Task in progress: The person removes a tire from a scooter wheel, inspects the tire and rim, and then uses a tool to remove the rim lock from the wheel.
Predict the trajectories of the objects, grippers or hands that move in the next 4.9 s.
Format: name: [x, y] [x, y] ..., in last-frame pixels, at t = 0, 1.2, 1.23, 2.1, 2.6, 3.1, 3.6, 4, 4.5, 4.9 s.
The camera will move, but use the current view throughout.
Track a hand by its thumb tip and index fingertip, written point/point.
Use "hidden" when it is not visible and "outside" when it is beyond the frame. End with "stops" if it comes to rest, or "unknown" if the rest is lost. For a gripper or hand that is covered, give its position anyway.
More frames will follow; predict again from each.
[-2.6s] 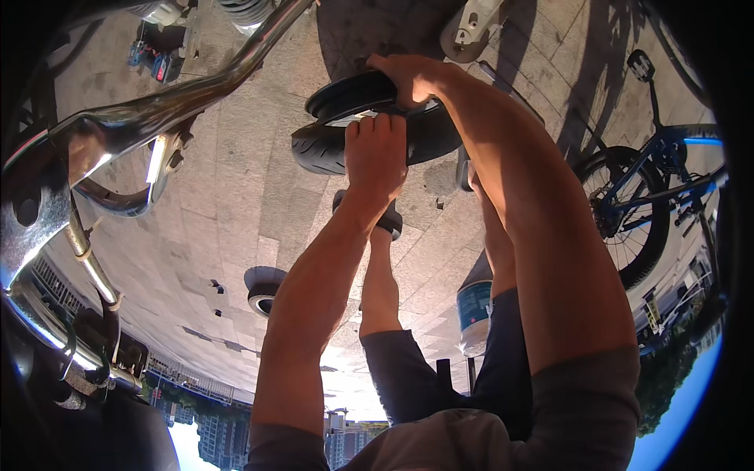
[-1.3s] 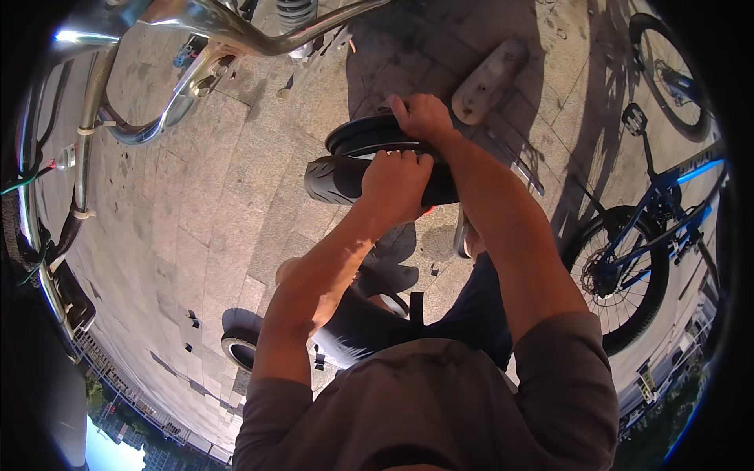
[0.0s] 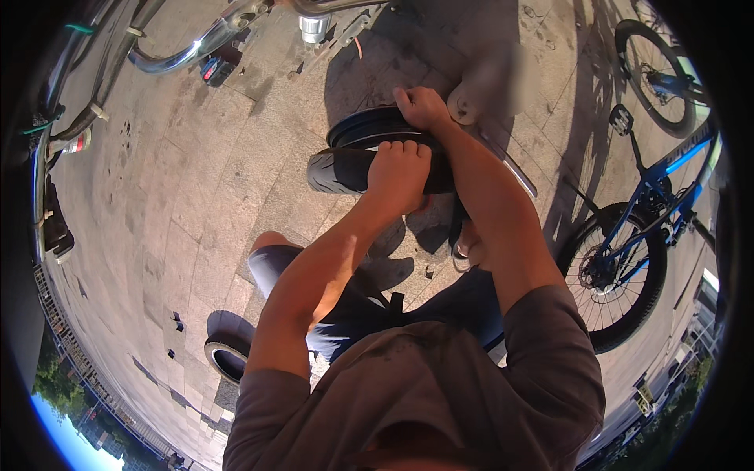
worn black tire with smooth grooved tread: [365, 172] [353, 154] [350, 158] [316, 172] [338, 161] [339, 159] [327, 169] stops
black and silver scooter wheel rim: [375, 127] [360, 117] [357, 119] [342, 127] [353, 125] [363, 134] [348, 135] stops
left hand: [417, 185]/[417, 156] [332, 133]/[277, 142] [328, 132]/[275, 143] [292, 136]/[259, 154] [323, 133]/[277, 151] [320, 125]/[276, 153] [293, 126]/[263, 152] [289, 125]/[261, 149] [295, 128]/[266, 148] [295, 131]/[262, 150]
right hand: [394, 90]/[402, 105] [357, 119]/[365, 112] [355, 118]/[363, 110] [345, 145]/[350, 135] [343, 117]/[342, 80] [338, 133]/[326, 99] [333, 159]/[320, 126] [339, 152]/[331, 119] [340, 156]/[326, 119] [353, 154]/[347, 112]

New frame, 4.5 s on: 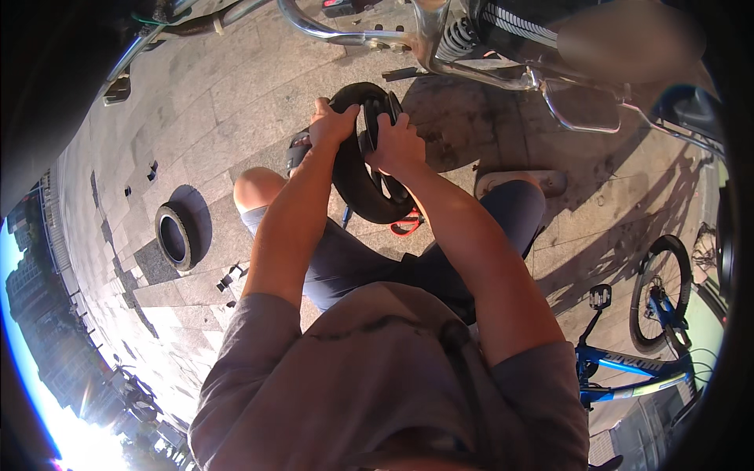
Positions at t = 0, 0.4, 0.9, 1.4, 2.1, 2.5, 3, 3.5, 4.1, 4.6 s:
worn black tire with smooth grooved tread: [356, 160] [356, 159] [364, 163] [356, 162] [357, 160] [352, 165] [339, 162] [332, 164] [346, 162] [335, 180]
black and silver scooter wheel rim: [388, 147] [387, 147] [391, 151] [388, 146] [386, 136] [383, 136] [380, 135] [373, 136] [378, 137] [379, 150]
left hand: [358, 107]/[325, 102] [356, 110]/[321, 101] [362, 126]/[324, 112] [356, 130]/[320, 113] [355, 122]/[320, 108] [350, 119]/[315, 115] [334, 117]/[304, 116] [327, 122]/[300, 121] [351, 96]/[328, 111] [323, 126]/[307, 134]
right hand: [372, 158]/[385, 123] [382, 164]/[404, 132] [374, 138]/[378, 118] [378, 132]/[396, 126] [380, 185]/[380, 175] [371, 183]/[371, 174] [358, 179]/[360, 169] [351, 182]/[354, 173] [371, 196]/[375, 186] [368, 207]/[373, 196]

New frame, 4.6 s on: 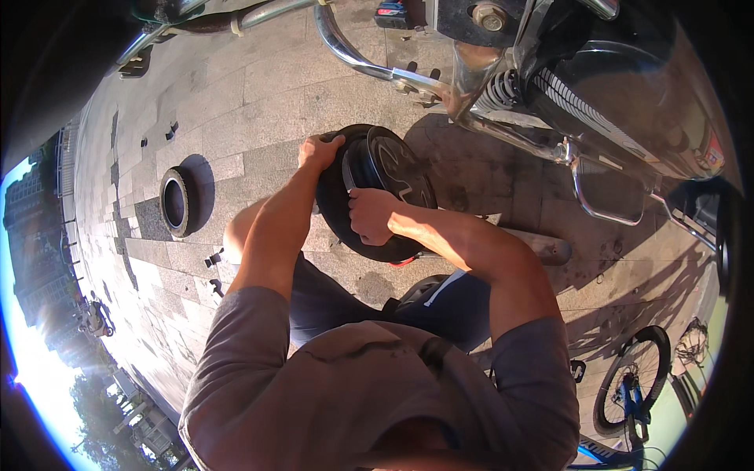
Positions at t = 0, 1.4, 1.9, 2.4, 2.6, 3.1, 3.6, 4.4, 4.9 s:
worn black tire with smooth grooved tread: [342, 195] [374, 218] [372, 210] [380, 219] [383, 220] [377, 223] [341, 217] [272, 163] [288, 153]
black and silver scooter wheel rim: [391, 179] [410, 198] [407, 195] [412, 200] [411, 193] [408, 193] [419, 175] [427, 161] [431, 163]
left hand: [343, 139]/[325, 142] [367, 162]/[342, 155] [367, 152]/[345, 146] [362, 163]/[341, 154] [369, 184]/[332, 164] [372, 216]/[327, 195] [328, 208]/[291, 192] [230, 158]/[196, 152] [239, 163]/[243, 159]
right hand: [365, 234]/[373, 224] [389, 199]/[406, 202] [399, 212]/[416, 214] [410, 200]/[427, 202] [405, 182]/[422, 185] [400, 174]/[418, 179] [412, 159]/[431, 166] [421, 133]/[439, 138] [447, 134]/[463, 127]

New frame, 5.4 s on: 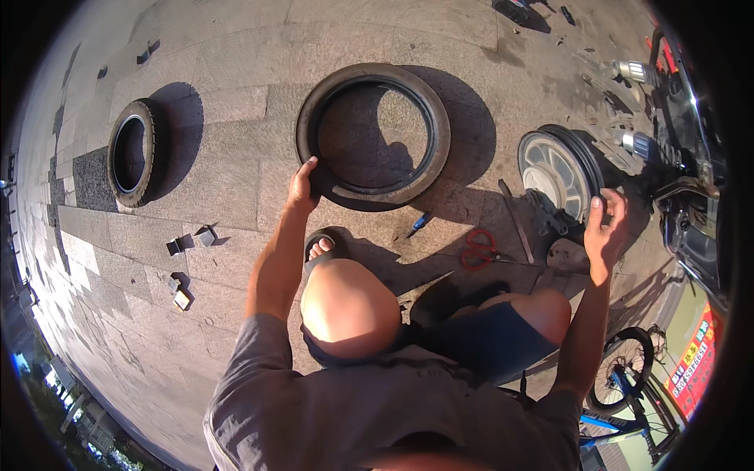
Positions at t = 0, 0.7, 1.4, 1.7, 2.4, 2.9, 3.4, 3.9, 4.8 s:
worn black tire with smooth grooved tread: [372, 137] [375, 138] [384, 121] [380, 114] [389, 137] [385, 149] [359, 137] [361, 138] [334, 144]
left hand: [312, 159]/[323, 158] [319, 160]/[327, 160] [318, 145]/[346, 148] [303, 141]/[338, 142] [311, 174]/[340, 172] [328, 172]/[333, 169] [287, 155]/[273, 158] [329, 190]/[327, 191] [232, 152]/[238, 152]
right hand: [595, 198]/[603, 190] [589, 205]/[615, 198] [589, 201]/[618, 196] [601, 205]/[628, 201] [608, 230]/[630, 220] [602, 244]/[621, 233] [583, 203]/[588, 187] [426, 134]/[451, 131] [358, 230]/[358, 226]

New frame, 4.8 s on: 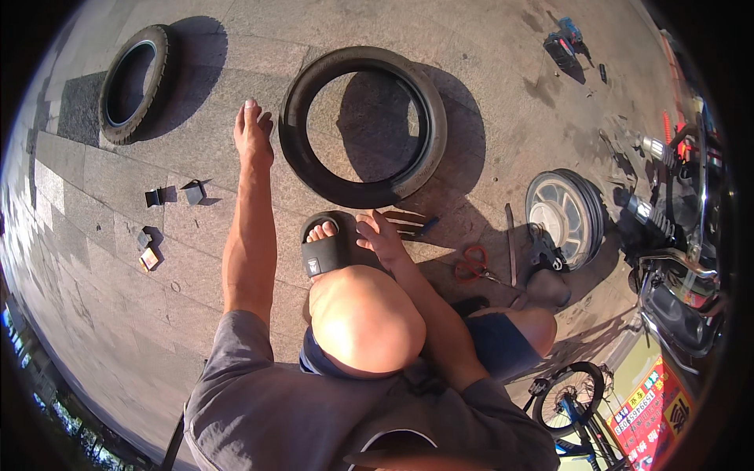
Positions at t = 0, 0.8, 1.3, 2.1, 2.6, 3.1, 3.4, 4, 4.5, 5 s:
worn black tire with smooth grooved tread: [362, 127] [369, 128] [372, 129] [375, 137] [368, 143] [377, 133] [406, 107] [478, 67] [499, 76] [500, 87]
left hand: [252, 105]/[253, 108] [296, 172]/[303, 175] [297, 172]/[307, 179] [295, 175]/[296, 174] [299, 177]/[299, 173] [300, 174]/[304, 164] [342, 146]/[355, 114] [408, 176]/[414, 168] [386, 226]/[395, 223] [376, 215]/[385, 213]
right hand: [365, 221]/[363, 216] [431, 146]/[442, 153] [433, 148]/[441, 154] [431, 160]/[435, 153] [419, 170]/[412, 167] [402, 180]/[411, 164] [407, 182]/[431, 137] [514, 92]/[546, 70] [522, 108]/[562, 89] [528, 137]/[557, 120]

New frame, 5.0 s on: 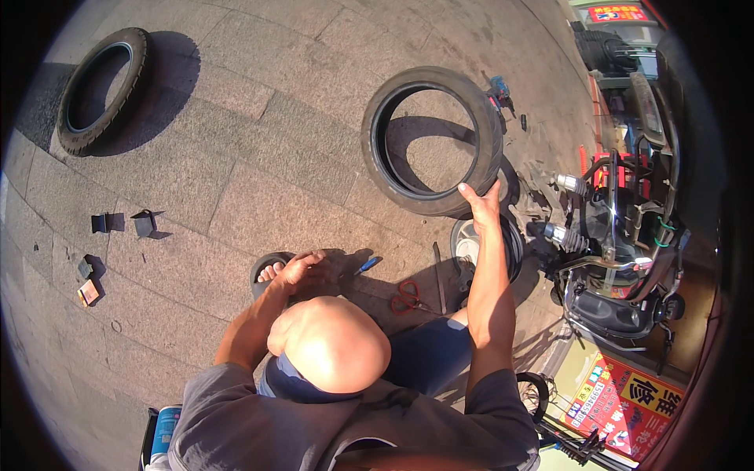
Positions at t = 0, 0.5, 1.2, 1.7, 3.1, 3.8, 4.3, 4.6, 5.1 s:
worn black tire with smooth grooved tread: [431, 140] [431, 142] [449, 3] [412, 11] stops
dusty black tire with blocky tread: [104, 91] [104, 91] [104, 91] [104, 91] [395, 42] [354, 101] [324, 141] [323, 140] [337, 129]
left hand: [321, 256]/[326, 255] [321, 258]/[325, 257] [313, 261]/[317, 257] [143, 149]/[126, 133] [349, 100]/[368, 78] [320, 187]/[329, 151] [263, 169]/[231, 169] [276, 162]/[243, 166] [273, 137]/[274, 132]
right hand: [460, 185]/[483, 170] [460, 179]/[480, 165] [473, 53]/[462, 65] [388, 206]/[390, 192] [340, 205]/[364, 175] [349, 199]/[360, 184] [433, 242]/[433, 231] stops

